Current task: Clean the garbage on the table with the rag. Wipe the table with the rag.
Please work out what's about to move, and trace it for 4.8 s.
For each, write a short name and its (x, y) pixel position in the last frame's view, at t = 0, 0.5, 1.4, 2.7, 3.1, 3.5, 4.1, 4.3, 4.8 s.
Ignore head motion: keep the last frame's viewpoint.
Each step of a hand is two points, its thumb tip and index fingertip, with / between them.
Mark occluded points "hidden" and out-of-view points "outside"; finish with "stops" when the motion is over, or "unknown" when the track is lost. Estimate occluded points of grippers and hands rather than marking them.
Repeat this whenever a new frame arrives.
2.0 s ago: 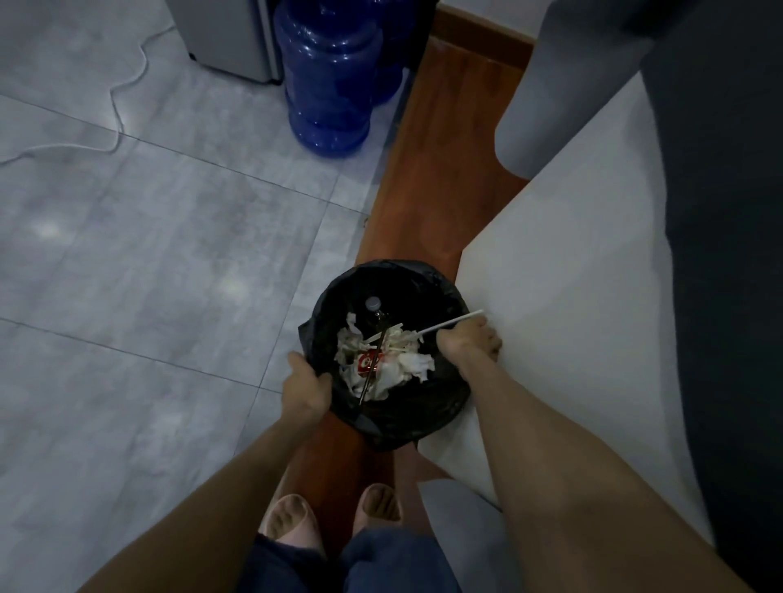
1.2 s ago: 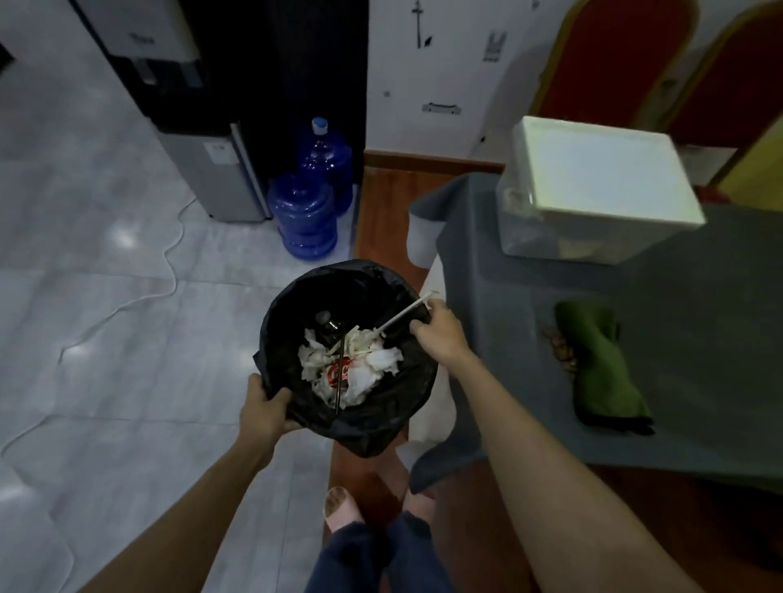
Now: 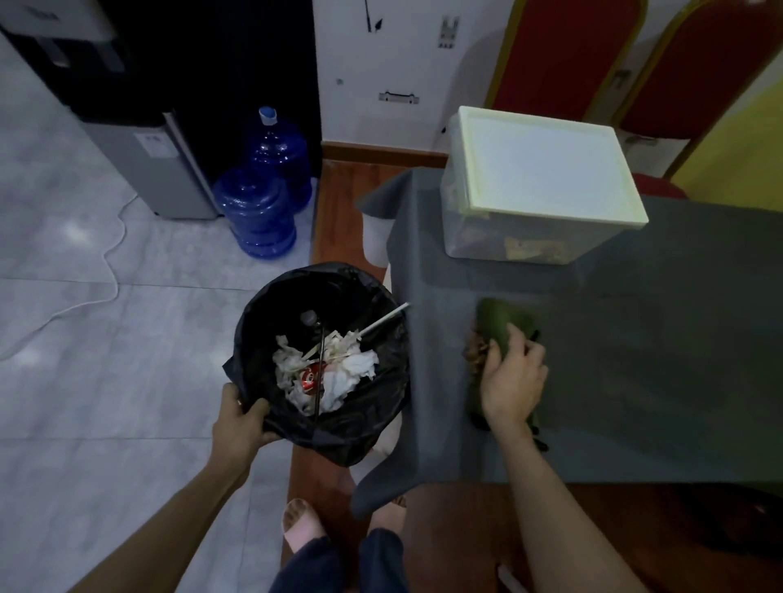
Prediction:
black-lined trash bin: (321, 361) (305, 368) (314, 361) (314, 381) (324, 386) stops
green rag: (505, 355) (357, 330) (385, 341) hidden hidden (506, 366) (501, 350) (551, 345) outside
left hand: (264, 402)/(258, 390) (255, 400)/(251, 386) (260, 399)/(253, 389) (273, 390)/(282, 391) (279, 396)/(285, 404) (263, 377)/(257, 368) (381, 360)/(373, 332) (447, 349)/(438, 323) outside
right hand: (494, 345)/(510, 329) (360, 325)/(367, 307) (372, 354)/(378, 321) (344, 348)/(362, 360) (346, 364)/(372, 358) (315, 358)/(335, 332) (495, 353)/(524, 334) (557, 352)/(581, 329) outside

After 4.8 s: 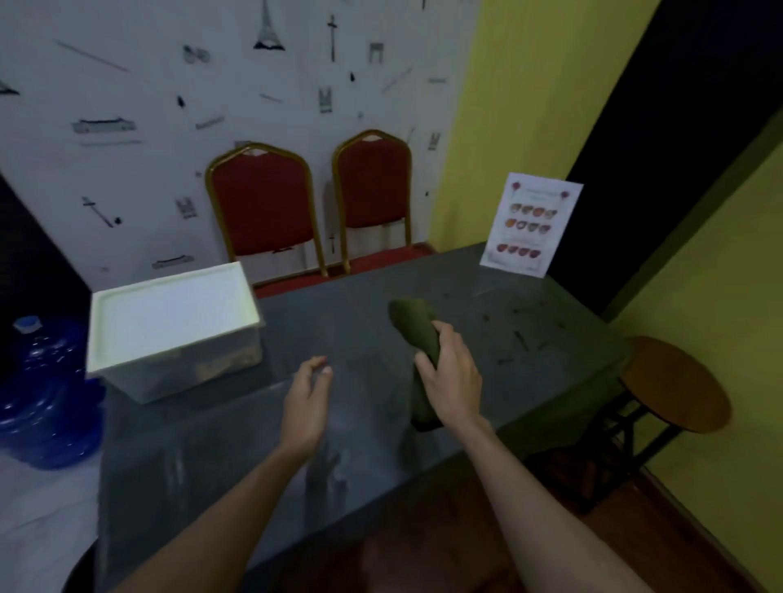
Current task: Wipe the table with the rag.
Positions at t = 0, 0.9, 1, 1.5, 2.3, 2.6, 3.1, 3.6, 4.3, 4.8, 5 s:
green rag: (421, 361) (573, 323) (571, 321) (546, 311) (478, 298) (497, 288) (493, 313) (442, 319) (498, 370) (490, 371) (529, 405)
left hand: (329, 368)/(330, 359) (490, 308)/(474, 298) (492, 312)/(474, 302) (469, 311)/(446, 306) (443, 320)/(426, 316) (443, 319)/(427, 313) (442, 313)/(421, 306) (432, 316)/(408, 312) (445, 353)/(428, 344) (444, 354)/(429, 348) (447, 358)/(431, 351)
right hand: (420, 350)/(433, 325) (571, 309)/(577, 294) (572, 304)/(577, 291) (538, 301)/(548, 285) (476, 301)/(471, 278) (492, 286)/(494, 265) (492, 316)/(479, 294) (447, 323)/(433, 302) (508, 385)/(492, 354) (494, 380)/(483, 351) (543, 414)/(522, 384)

